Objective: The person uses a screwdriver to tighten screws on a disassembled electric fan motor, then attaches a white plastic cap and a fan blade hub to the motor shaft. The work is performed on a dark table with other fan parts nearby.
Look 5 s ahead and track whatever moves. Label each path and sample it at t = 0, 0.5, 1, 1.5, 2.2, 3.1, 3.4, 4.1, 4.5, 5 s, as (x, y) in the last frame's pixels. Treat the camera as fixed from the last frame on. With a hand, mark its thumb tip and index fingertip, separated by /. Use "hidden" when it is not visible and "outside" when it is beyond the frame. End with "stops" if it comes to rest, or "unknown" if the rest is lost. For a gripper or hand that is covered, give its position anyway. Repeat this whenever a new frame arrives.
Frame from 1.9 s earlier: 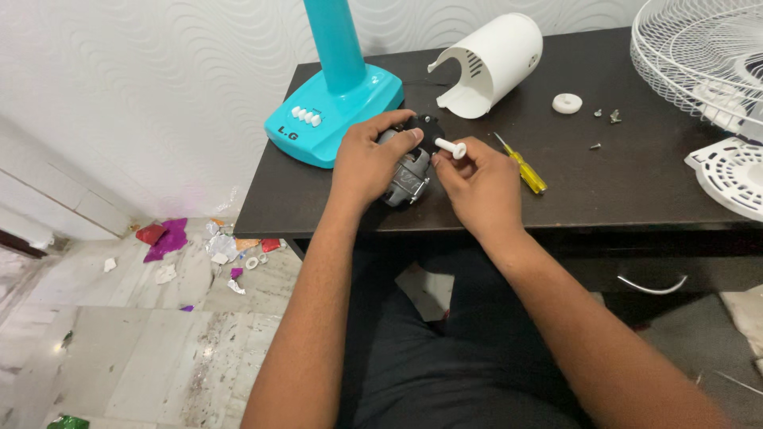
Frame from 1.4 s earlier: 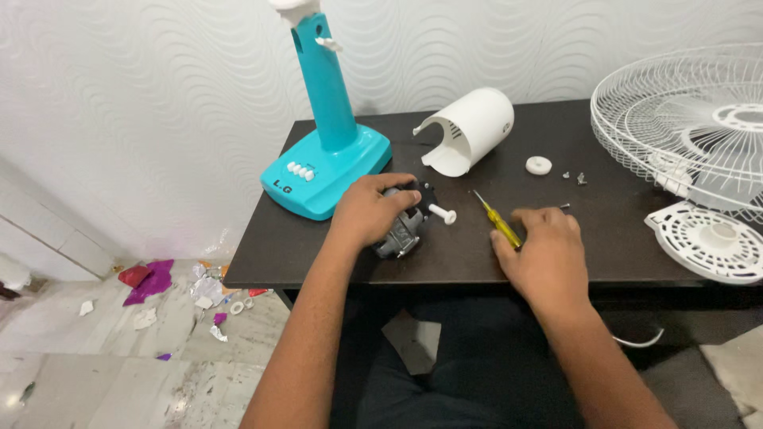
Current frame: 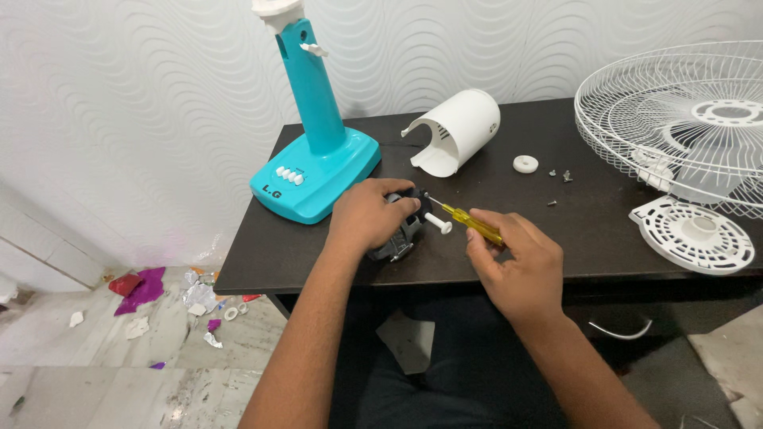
grey fan motor with black gearbox: (401, 230) (400, 230) (407, 226) (412, 230) (420, 219) (418, 219) (419, 217) (422, 223) (428, 224) (427, 219)
yellow screwdriver: (470, 222) (468, 219) (474, 223) (480, 230) (455, 226) (467, 233) (458, 226) (465, 241) (463, 237) (460, 231)
left hand: (415, 205)/(408, 189) (415, 207)/(408, 191) (425, 214)/(412, 190) (427, 220)/(421, 195) (427, 220)/(419, 199) (424, 219)/(418, 197) (425, 219)/(418, 199) (425, 229)/(420, 208) stops
right hand: (470, 231)/(474, 210) (468, 227)/(473, 211) (470, 226)/(483, 217) (479, 238)/(487, 227) (466, 235)/(461, 227) (465, 223)/(463, 232) (463, 242)/(465, 233) (463, 247)/(465, 232) (458, 253)/(466, 238) (469, 234)/(463, 235)

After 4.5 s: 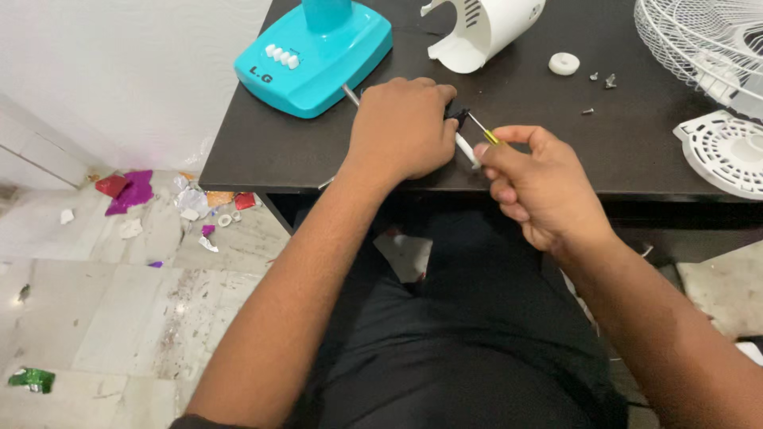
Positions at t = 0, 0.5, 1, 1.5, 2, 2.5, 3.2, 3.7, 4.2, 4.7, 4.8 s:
grey fan motor with black gearbox: (451, 120) (451, 112) (445, 115) (444, 114) (447, 115) (428, 130) (413, 143) (410, 137) (400, 129) (444, 113) (457, 116)
yellow screwdriver: (491, 138) (489, 131) (500, 148) (490, 126) (490, 131) (484, 154) (512, 188) (514, 133) (465, 119) (496, 62) (504, 55)
left hand: (452, 127)/(445, 101) (455, 120)/(450, 94) (451, 122)/(448, 90) (451, 122)/(448, 89) (450, 125)/(449, 90) (445, 121)/(442, 87) (414, 116)/(403, 76) (408, 111)/(385, 70) (359, 110)/(367, 77) (377, 91)/(385, 67) (445, 127)/(407, 79)
right hand: (482, 157)/(493, 140) (500, 134)/(490, 137) (492, 154)/(496, 144) (497, 129)/(500, 136) (496, 136)/(496, 143) (498, 138)/(488, 152) (492, 177)/(503, 164) (503, 160)/(494, 139) (419, 177)/(448, 111) (486, 131)/(480, 69) (502, 121)/(490, 66)

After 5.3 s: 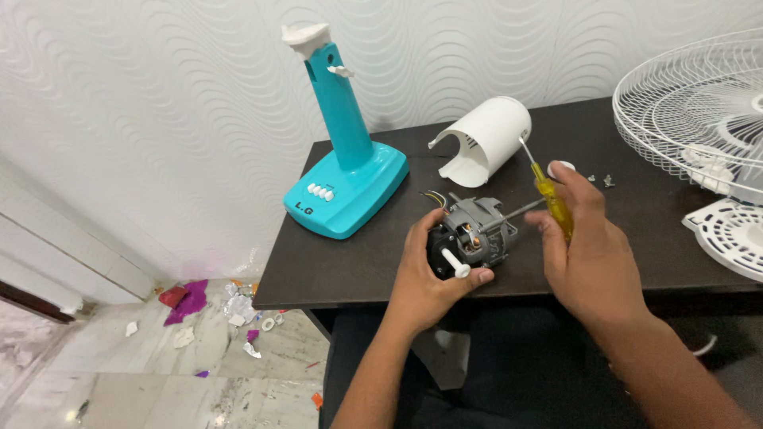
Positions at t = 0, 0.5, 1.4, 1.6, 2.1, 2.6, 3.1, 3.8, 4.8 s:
yellow screwdriver: (548, 193) (503, 273) (499, 272) (512, 277) (514, 286) (514, 291) (512, 290) (534, 299) (533, 303)
left hand: (491, 276)/(437, 211) (482, 275)/(448, 216) (490, 281)/(446, 220) (488, 281)/(445, 221) (494, 288)/(454, 246) (507, 295)/(454, 235) (504, 299)/(453, 232) (500, 302)/(459, 235) (503, 305)/(461, 239)
right hand: (544, 225)/(553, 171) (506, 282)/(505, 256) (501, 280)/(504, 261) (501, 285)/(516, 259) (511, 290)/(527, 289) (539, 297)/(525, 295) (535, 302)/(528, 296) (542, 310)/(551, 298) (532, 312)/(543, 293)

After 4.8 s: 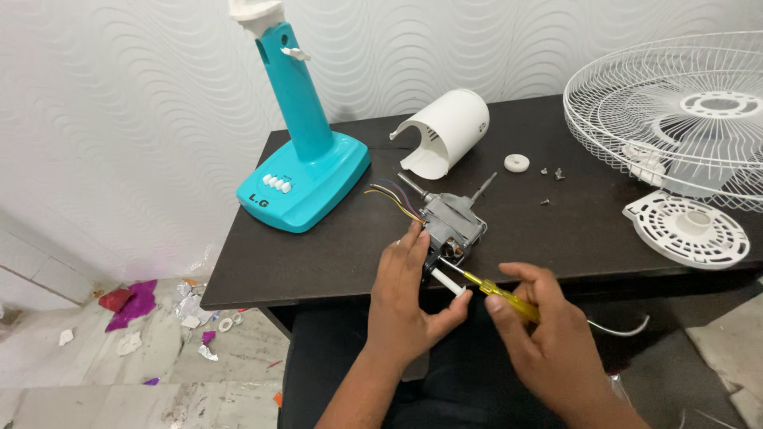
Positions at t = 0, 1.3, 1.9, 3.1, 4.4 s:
right hand: (495, 301)/(505, 282) (498, 305)/(512, 292) (505, 293)/(505, 284) (496, 282)/(484, 290) (492, 288)/(489, 288)

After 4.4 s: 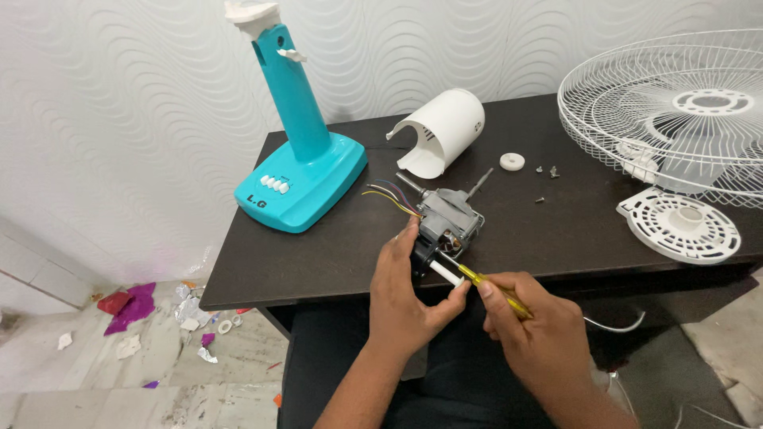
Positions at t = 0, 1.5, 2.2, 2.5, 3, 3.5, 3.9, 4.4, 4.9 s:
grey fan motor with black gearbox: (445, 225) (445, 228) (430, 220) (427, 215) (417, 214) (412, 215) (403, 210) stops
yellow screwdriver: (486, 285) (517, 255) (444, 226) (448, 225) (504, 205) (509, 244) (537, 205) (596, 188) (598, 204)
small metal screw: hidden (442, 259) (433, 243) (433, 255) (501, 233) stops
left hand: (463, 286)/(412, 221) (463, 294)/(418, 241) (447, 288)/(417, 239) (443, 286)/(418, 241) (435, 266)/(398, 223) (429, 264)/(394, 215) (409, 250)/(380, 205) (402, 243)/(359, 201) (397, 240)/(354, 206)
right hand: (486, 288)/(484, 288) (492, 281)/(498, 258) (462, 260)/(449, 230) (454, 251)/(444, 229) (514, 230)/(487, 212) (494, 271)/(497, 263) (513, 227)/(509, 216) (571, 201)/(600, 174) (573, 204)/(591, 192)

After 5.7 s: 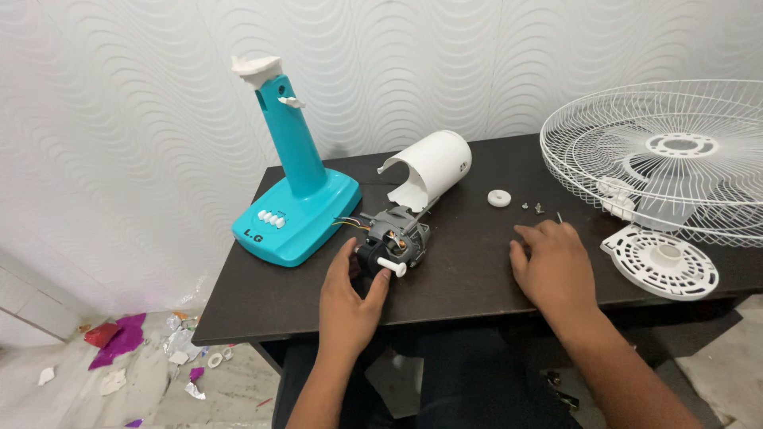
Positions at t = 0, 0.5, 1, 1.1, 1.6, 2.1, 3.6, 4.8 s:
grey fan motor with black gearbox: (392, 241) (393, 246) (397, 251) (398, 250) (391, 249) (393, 249) (415, 268) (400, 288)
small round white plastic cap: (500, 198) (500, 198) (500, 198) (500, 198) (495, 203) (465, 227) hidden (438, 243)
left hand: (387, 274)/(351, 242) (381, 277)/(359, 246) (372, 280)/(356, 249) (371, 280)/(356, 248) (371, 279)/(351, 245) (370, 277)/(356, 246) (364, 291)/(377, 269) (397, 323)/(374, 260)
right hand: (514, 243)/(519, 231) (513, 245)/(517, 239) (522, 300)/(517, 289) (521, 302)/(517, 291) (498, 216)/(494, 194) (462, 234)/(461, 219) (456, 224)/(462, 224) (442, 267)/(447, 235)

